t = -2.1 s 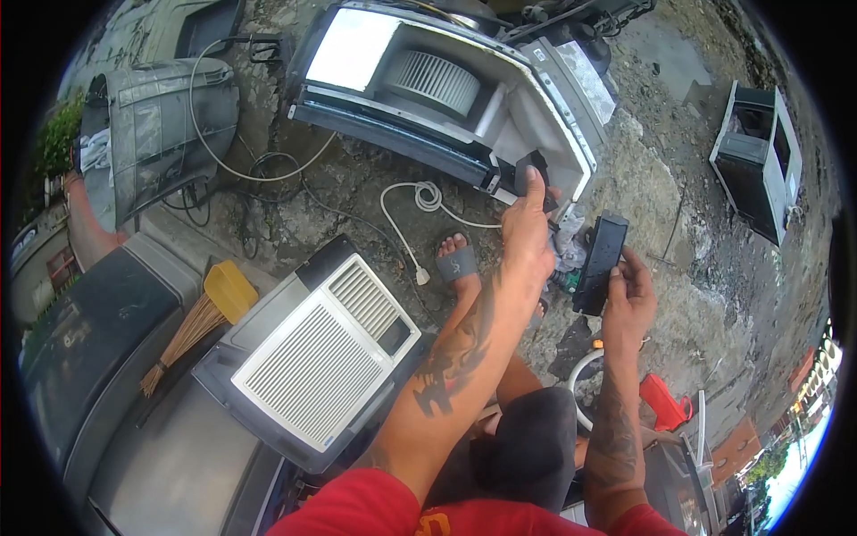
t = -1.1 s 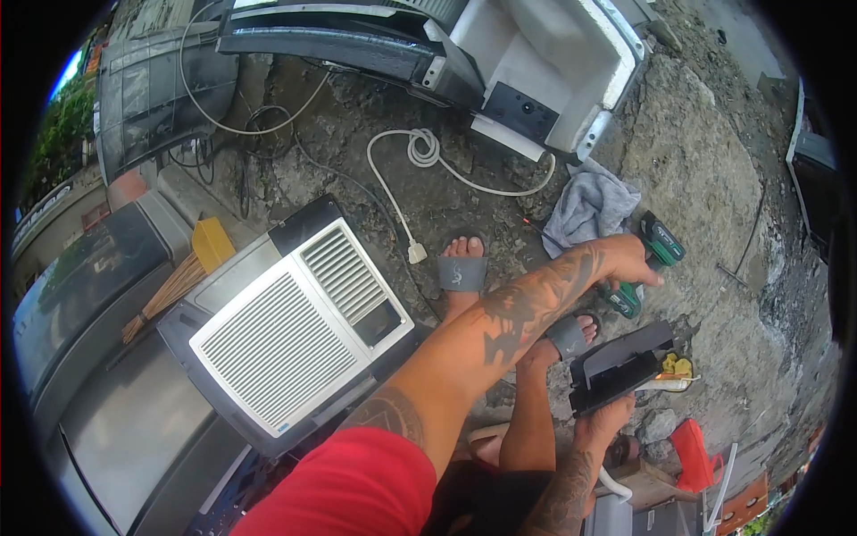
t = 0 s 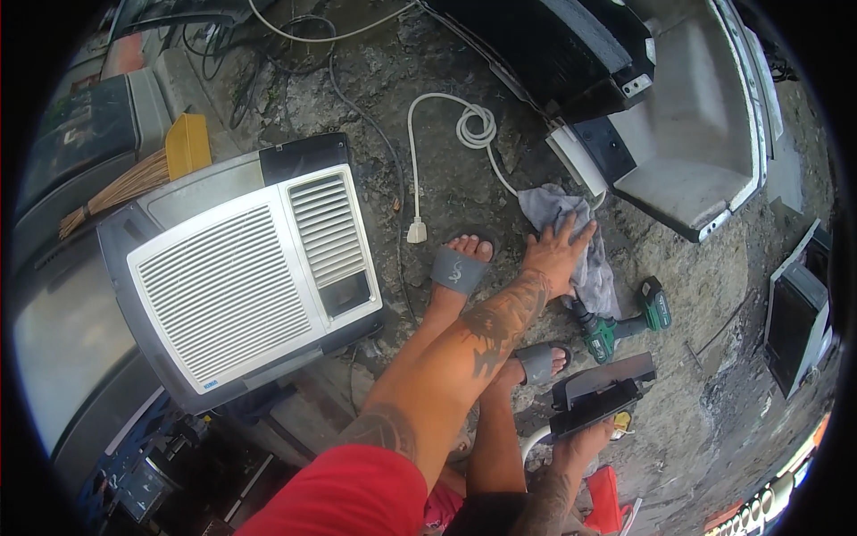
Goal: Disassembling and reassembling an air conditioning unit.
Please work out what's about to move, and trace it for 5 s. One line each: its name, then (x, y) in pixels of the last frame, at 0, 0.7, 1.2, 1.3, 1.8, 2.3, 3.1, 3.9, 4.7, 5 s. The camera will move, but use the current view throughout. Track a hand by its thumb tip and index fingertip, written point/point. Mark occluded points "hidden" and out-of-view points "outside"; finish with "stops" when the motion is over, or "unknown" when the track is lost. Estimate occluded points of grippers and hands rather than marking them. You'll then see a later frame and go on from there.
black plastic cover plate: (595, 409) (634, 421) (603, 423) (605, 427) (598, 424) (602, 417) (619, 424) (563, 350) (567, 382) (567, 392)
black plastic louver frame: (603, 381) (647, 393) (622, 396) (626, 400) (616, 396) (616, 388) (634, 393) (546, 333) (572, 178) (556, 187)
gray cleaning rag: (576, 248) (580, 375) (672, 233) (717, 169) (606, 149) (614, 167) (522, 341) (521, 315) stops
left hand: (578, 255)/(579, 226) (559, 472)/(554, 438) (698, 297)/(661, 175) (730, 222)/(693, 146) (643, 157)/(642, 131) (628, 151)/(630, 117) (531, 305)/(526, 278) (556, 308)/(563, 316) (574, 188)/(553, 147) (534, 161)/(527, 155)
right hand: (595, 398)/(600, 387) (629, 413)/(629, 402) (610, 412)/(616, 401) (611, 415)/(617, 405) (602, 412)/(606, 402) (608, 402)/(611, 390) (627, 408)/(632, 397) (554, 380)/(556, 378) (582, 370)/(575, 364) (581, 381)/(577, 374)

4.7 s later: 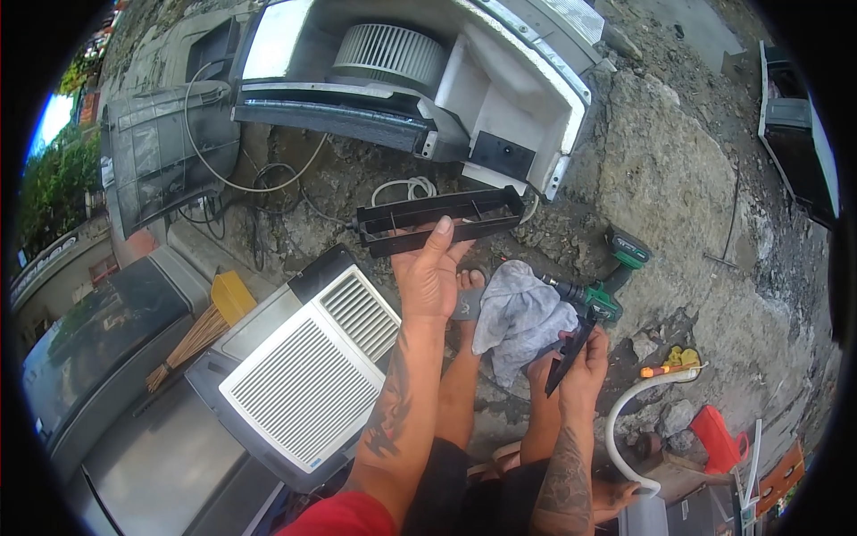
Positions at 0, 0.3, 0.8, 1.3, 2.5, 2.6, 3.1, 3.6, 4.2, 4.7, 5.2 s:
black plastic cover plate: (570, 352) (577, 361) (585, 364) (577, 361) (582, 352) (582, 352) (581, 356) (593, 320) (501, 171) (504, 185) (498, 173)
black plastic louver frame: (441, 221) (450, 226) (475, 254) (484, 221) (489, 192) (493, 184) (497, 166) (508, 156) stops
left hand: (447, 225)/(428, 204) (422, 221)/(429, 212) (459, 233)/(480, 219) (463, 218)/(488, 178) (472, 180)/(506, 177) (473, 172)/(504, 172) (478, 155)/(497, 149) (465, 192)/(493, 200) (497, 181)/(502, 181) (491, 194)/(498, 188) (481, 182)/(487, 181)
right hand: (579, 337)/(571, 335) (586, 346)/(578, 342) (594, 348)/(591, 337) (582, 345)/(582, 331) (587, 339)/(581, 327) (585, 338)/(584, 324) (587, 336)/(584, 326) (614, 304)/(616, 306) (533, 168)/(527, 139) (531, 184)/(529, 141) (529, 168)/(532, 140)

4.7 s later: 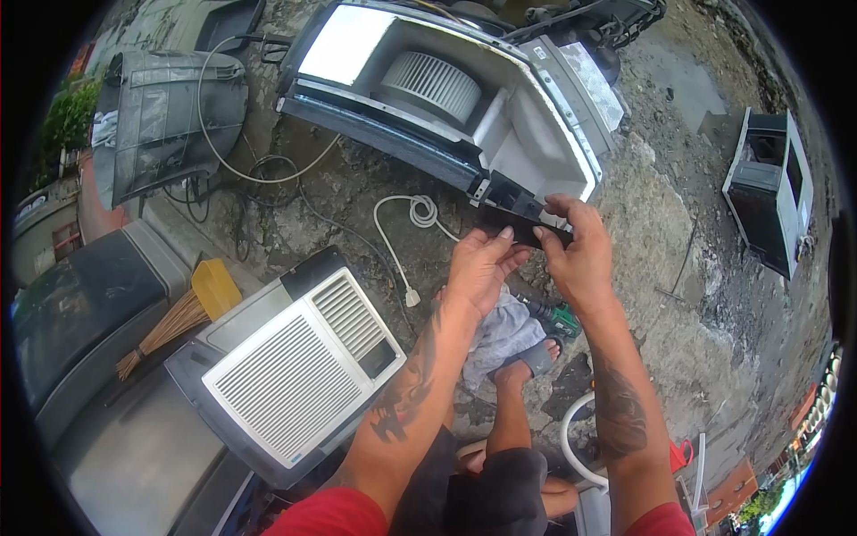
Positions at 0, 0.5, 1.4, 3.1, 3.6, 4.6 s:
black plastic cover plate: (522, 226) (518, 215) (517, 210) (530, 216) (533, 210) (538, 216)
left hand: (508, 230)/(512, 225) (504, 221)/(506, 219) (497, 201)/(485, 211) (521, 235)/(545, 194) (506, 235)/(553, 183) (528, 239)/(552, 184)
right hand: (546, 231)/(552, 200) (543, 216)/(549, 195) (544, 212)/(547, 203) (536, 240)/(549, 236) (539, 234)/(549, 238) (544, 235)/(554, 236)

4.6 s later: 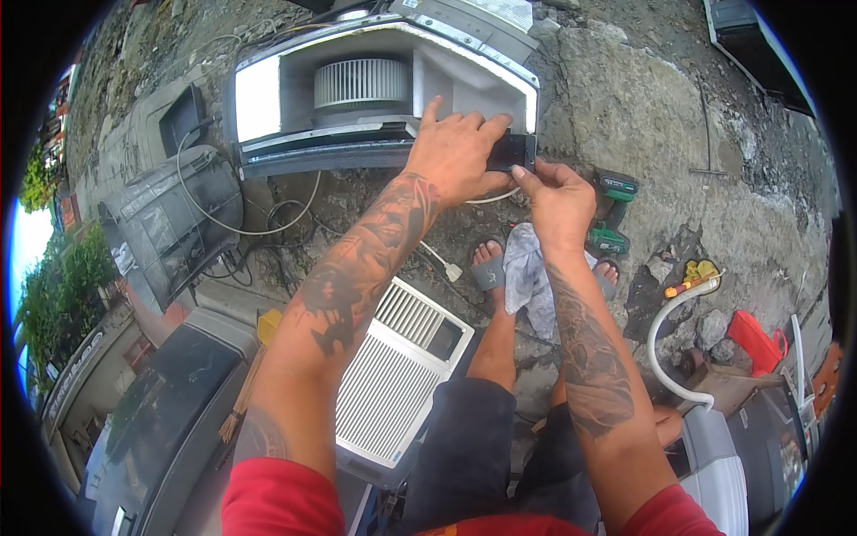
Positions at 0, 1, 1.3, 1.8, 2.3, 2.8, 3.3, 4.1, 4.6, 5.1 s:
black plastic cover plate: (506, 151) (496, 153) (500, 153) (495, 152) (501, 137) (487, 125) (480, 118) (494, 114) (467, 107) (459, 76)
black plastic louver frame: hidden hidden hidden hidden hidden (489, 153) (503, 133) hidden hidden (485, 117)
left hand: (508, 178)/(504, 114) (496, 146)/(513, 129) (499, 146)/(514, 130) (501, 147)/(516, 131) (513, 130)/(508, 95) (499, 158)/(486, 148) (495, 140)/(489, 131) (516, 143)/(468, 135) (510, 114)/(472, 112) (513, 110)/(469, 114)
right hand: (518, 167)/(534, 163) (524, 168)/(539, 165) (526, 168)/(541, 164) (529, 172)/(544, 142) (510, 162)/(501, 119) (509, 147)/(500, 100) (505, 147)/(503, 96) (520, 142)/(511, 94) (501, 135)/(492, 91) (486, 116)/(476, 75)

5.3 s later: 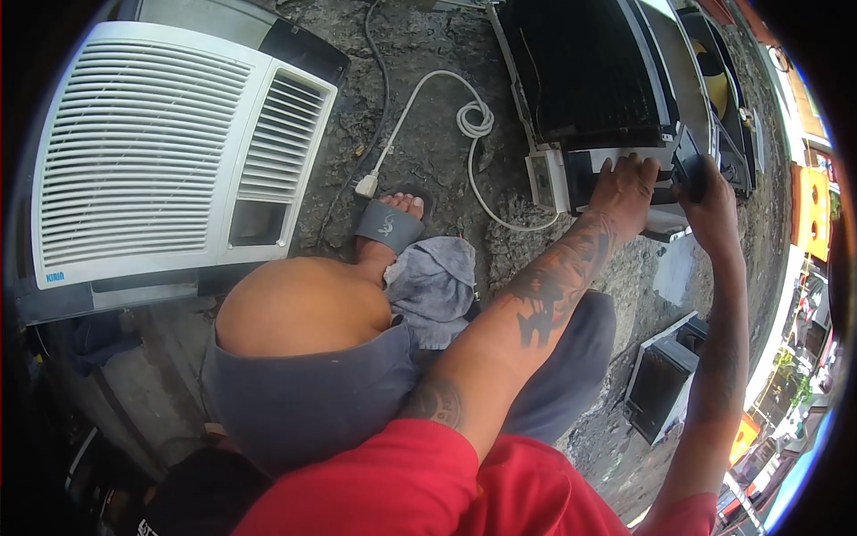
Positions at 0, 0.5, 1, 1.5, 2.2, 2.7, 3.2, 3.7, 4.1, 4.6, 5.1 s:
black plastic cover plate: (688, 163) (700, 162) (704, 159) (709, 165) (723, 162) (692, 168) (674, 169) (676, 182) stops
black plastic louver frame: (619, 174) (631, 190) (618, 179) (625, 182) (638, 195) (653, 187) (651, 185) hidden hidden hidden hidden
left hand: (640, 200)/(651, 170) (690, 218)/(673, 169) (672, 204)/(661, 162) (657, 195)/(659, 175) (627, 205)/(630, 162) (660, 213)/(662, 165) (665, 205)/(665, 171) (664, 158)/(641, 138) (667, 152)/(646, 127) stops
right hand: (681, 192)/(696, 168) (690, 178)/(703, 167) (691, 182)/(705, 172) (690, 188)/(705, 179) (697, 164)/(699, 177) (704, 180)/(685, 171) (674, 197)/(680, 175) (653, 204)/(686, 182) (646, 208)/(684, 183) (650, 206)/(685, 186) (652, 204)/(684, 187)

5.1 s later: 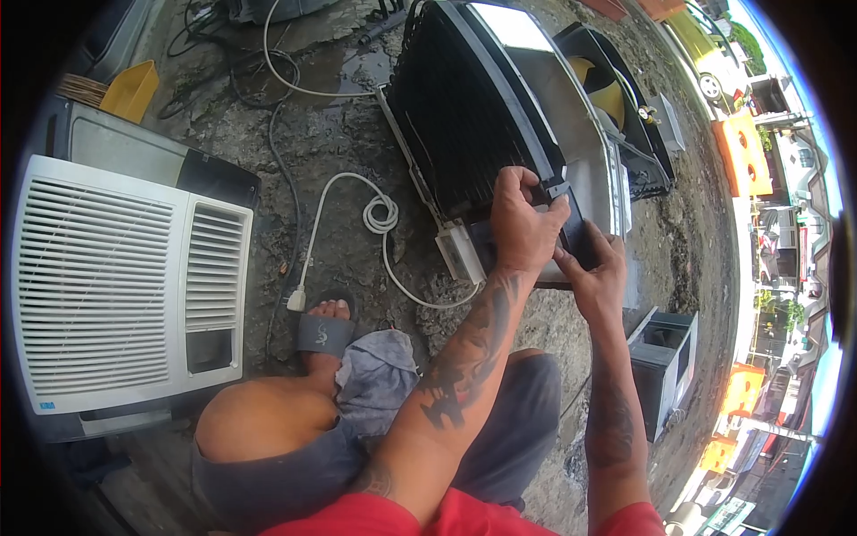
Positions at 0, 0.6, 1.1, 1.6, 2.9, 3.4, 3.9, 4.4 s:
black plastic cover plate: (573, 228) (571, 226) (573, 228) (575, 230) (565, 248) (568, 238) stops
left hand: (563, 198)/(534, 184) (563, 197)/(534, 185) (565, 196)/(534, 182) (561, 196)/(535, 176) (567, 247)/(568, 196) (414, 472)/(435, 444) (362, 498)/(367, 480) (396, 490)/(386, 465)
right hand: (557, 253)/(588, 222) (556, 253)/(585, 223) (561, 248)/(587, 222) (567, 251)/(591, 222) (573, 257)/(564, 269) (507, 373)/(545, 349) (480, 426)/(509, 396) (555, 515)/(561, 483)

